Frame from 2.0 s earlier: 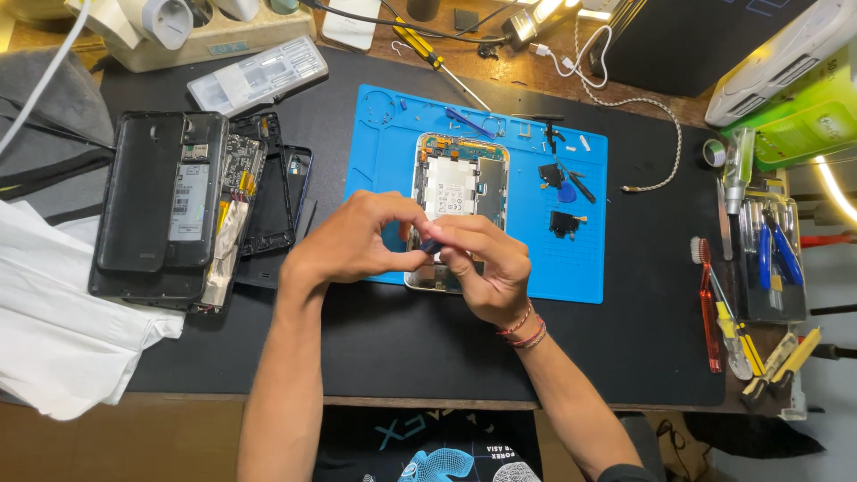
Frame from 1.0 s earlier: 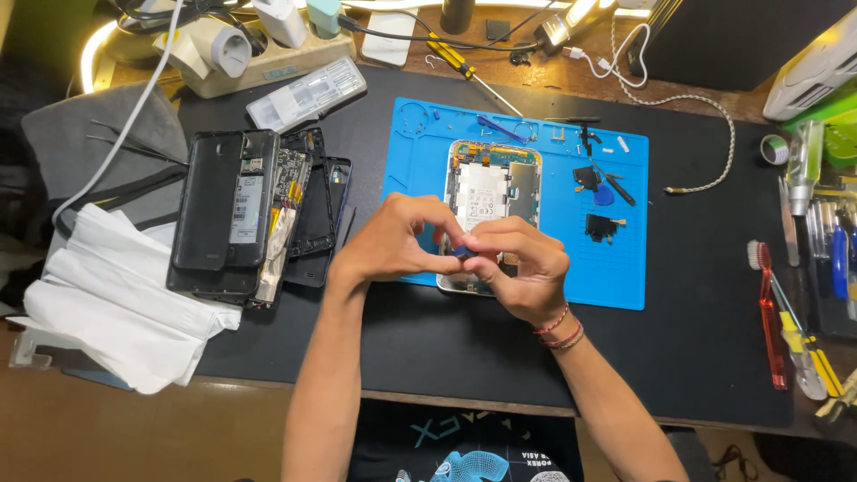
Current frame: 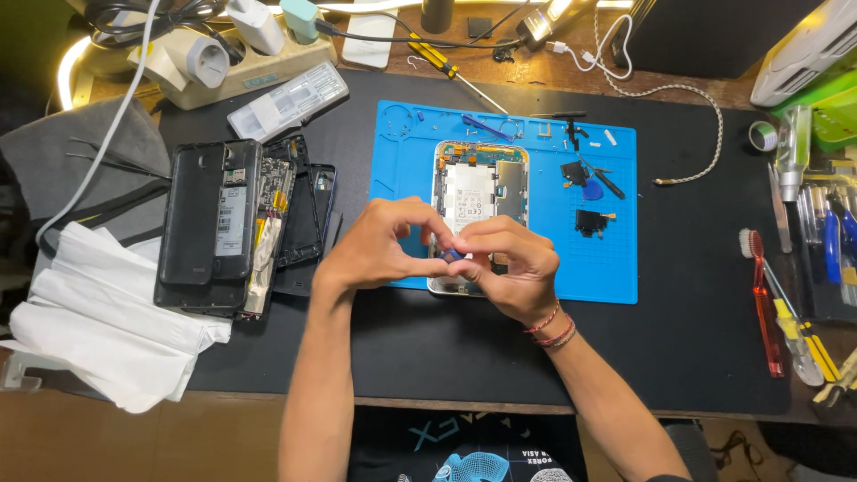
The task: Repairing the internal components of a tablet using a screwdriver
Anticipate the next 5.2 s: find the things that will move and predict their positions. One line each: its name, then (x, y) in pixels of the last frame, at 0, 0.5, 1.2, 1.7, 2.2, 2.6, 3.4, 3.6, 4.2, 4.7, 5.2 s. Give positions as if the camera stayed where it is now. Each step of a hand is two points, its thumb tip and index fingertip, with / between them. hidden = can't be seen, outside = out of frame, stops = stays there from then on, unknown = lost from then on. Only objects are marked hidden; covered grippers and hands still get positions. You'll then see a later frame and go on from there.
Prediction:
right hand: (450, 264)/(455, 247) (446, 263)/(455, 248) (450, 267)/(449, 251) (456, 274)/(451, 250) (445, 276)/(457, 246) (450, 259)/(453, 240) (455, 255)/(438, 242) (449, 253)/(435, 253) (449, 253)/(437, 249) (441, 267)/(451, 250) (441, 270)/(445, 257)

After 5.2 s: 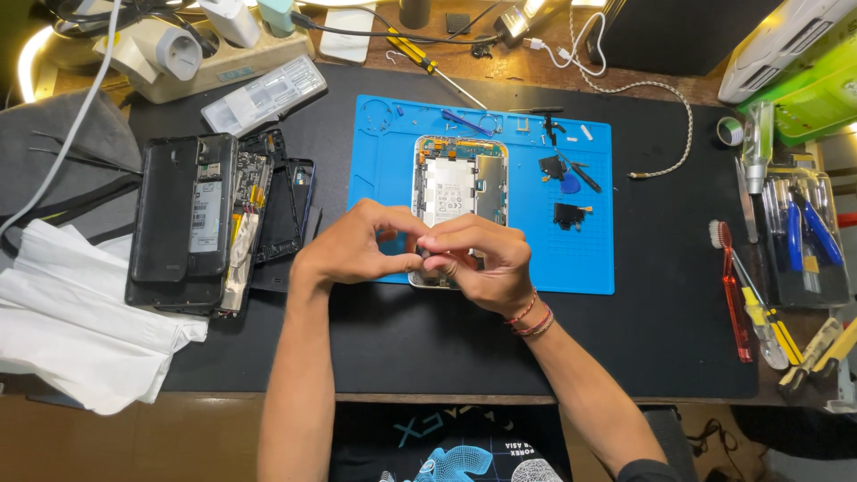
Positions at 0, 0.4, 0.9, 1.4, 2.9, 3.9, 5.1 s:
blue-handled precision screwdriver: (427, 252) (569, 190) (648, 175) (623, 178) (599, 177) (565, 182) (511, 193)
left hand: (427, 266)/(429, 255) (418, 223)/(446, 183) (420, 200)/(440, 186) (423, 202)/(443, 188) (424, 203)/(444, 190) (454, 204)/(466, 194) (472, 210)/(469, 211)
right hand: (420, 261)/(424, 248) (621, 183)/(613, 166) (704, 168)/(700, 151) (629, 162)/(652, 153) (604, 160)/(624, 156) (608, 165)/(606, 163) (548, 180)/(551, 176)

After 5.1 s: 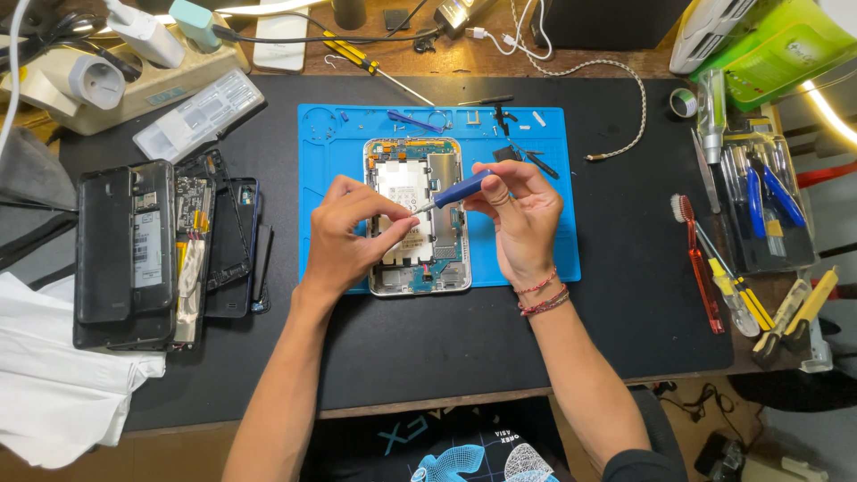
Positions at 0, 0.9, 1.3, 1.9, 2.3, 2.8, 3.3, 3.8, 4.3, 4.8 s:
blue-handled precision screwdriver: (455, 193) (453, 195) (451, 197) (441, 208) (444, 205) (451, 198) (449, 195) (436, 205) (390, 190) (362, 194)
left hand: (414, 215)/(409, 217) (410, 218)/(407, 220) (408, 219)/(407, 221) (404, 226)/(401, 233) (406, 225)/(403, 230) (409, 222)/(411, 223) (409, 226)/(403, 202) (330, 185)/(343, 178) (323, 179)/(334, 174) (320, 180)/(328, 174)
right hand: (489, 175)/(495, 171) (486, 179)/(490, 172) (481, 180)/(487, 173) (453, 200)/(467, 186) (461, 195)/(471, 182) (473, 185)/(481, 175) (461, 194)/(480, 166) (448, 206)/(466, 179) (397, 189)/(411, 159) (368, 193)/(373, 165)

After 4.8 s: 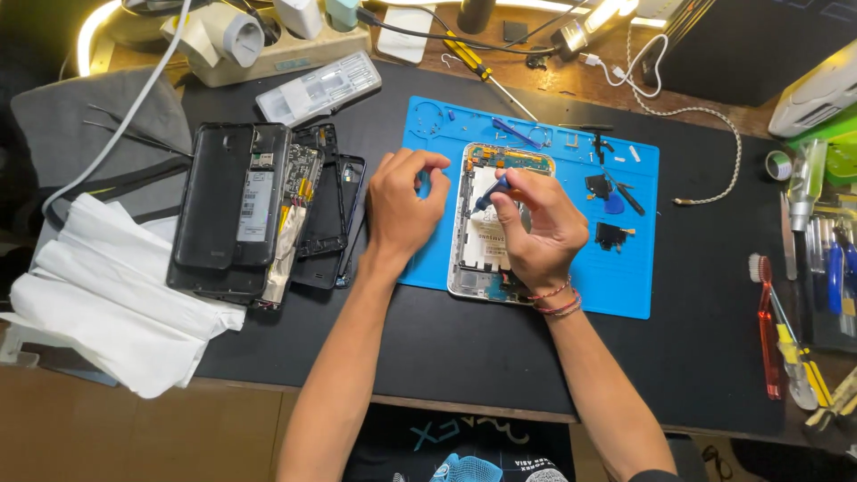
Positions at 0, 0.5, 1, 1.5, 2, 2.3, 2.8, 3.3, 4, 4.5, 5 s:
left hand: (437, 172)/(447, 168) (440, 174)/(451, 170) (477, 217)/(491, 189) (489, 207)/(490, 185) (493, 210)/(487, 166) (491, 206)/(488, 169) (489, 204)/(479, 170) (479, 205)/(483, 170) (485, 204)/(483, 171) (485, 208)/(485, 167) (490, 214)/(486, 161)
right hand: (495, 194)/(510, 170) (489, 194)/(503, 172) (477, 201)/(501, 179) (488, 193)/(487, 182) (491, 198)/(491, 181) (492, 200)/(488, 185) (496, 197)/(487, 183) (489, 199)/(493, 182) (490, 197)/(496, 191) (493, 201)/(485, 187) (492, 207)/(491, 193)

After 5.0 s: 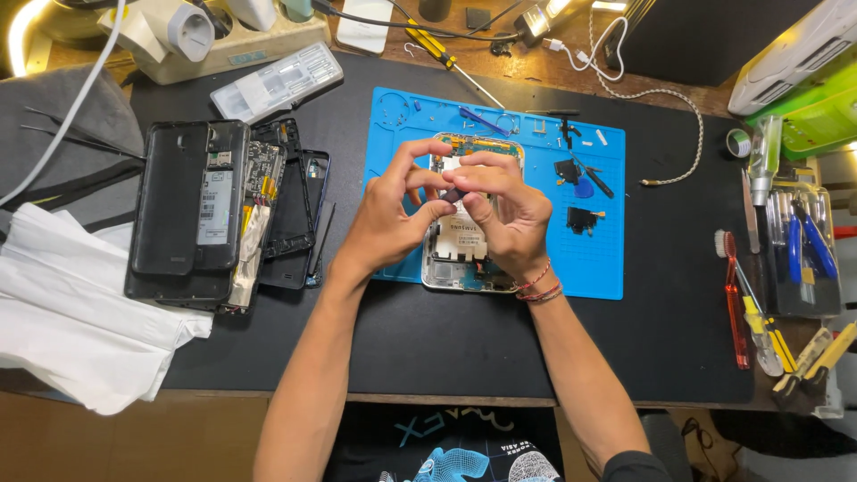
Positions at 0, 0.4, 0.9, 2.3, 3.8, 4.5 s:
blue-handled precision screwdriver: (453, 195) (457, 192) (454, 193) (457, 186) (560, 158) (565, 158)
left hand: (458, 204)/(450, 151) (464, 205)/(458, 157) (464, 204)/(460, 151) (467, 199)/(468, 143) (411, 172)/(426, 158) (412, 186)/(443, 168)
right hand: (458, 197)/(456, 183) (447, 202)/(464, 185) (446, 201)/(457, 183) (448, 193)/(465, 178) (613, 142)/(601, 133) (620, 144)/(604, 133)

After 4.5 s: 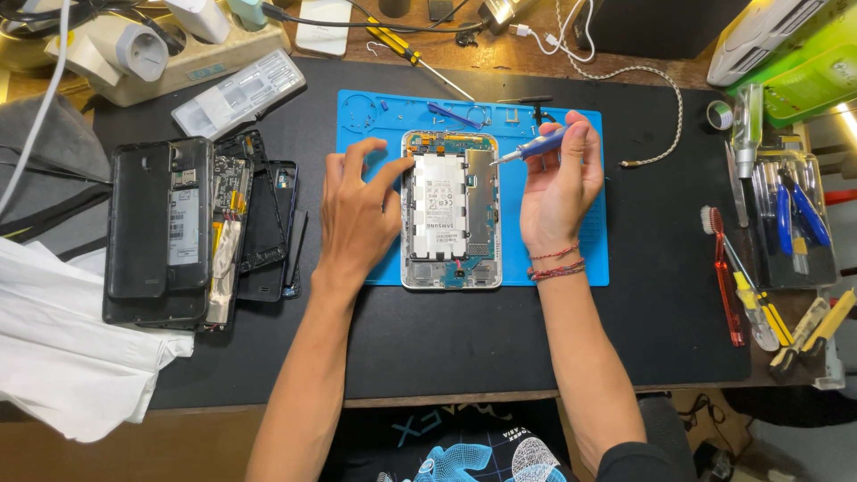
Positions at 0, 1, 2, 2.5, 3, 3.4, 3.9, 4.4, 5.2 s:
blue-handled precision screwdriver: (533, 147) (541, 136) (555, 137) (552, 131) (547, 145) (554, 165) (533, 194) (527, 191) (523, 187)
left hand: (380, 189)/(409, 167) (392, 190)/(412, 185) (418, 192)/(436, 189) (417, 178)/(433, 180) (411, 175)/(428, 179) (464, 210)/(478, 198) (407, 176)/(433, 162) (413, 182)/(436, 175) (413, 184)/(434, 184)
right hand: (586, 129)/(571, 118) (585, 126)/(585, 110) (590, 125)/(592, 106) (586, 121)/(589, 103) (582, 122)/(581, 106) (565, 121)/(552, 114) (500, 204)/(501, 191) (494, 208)/(498, 189) (496, 216)/(497, 186)

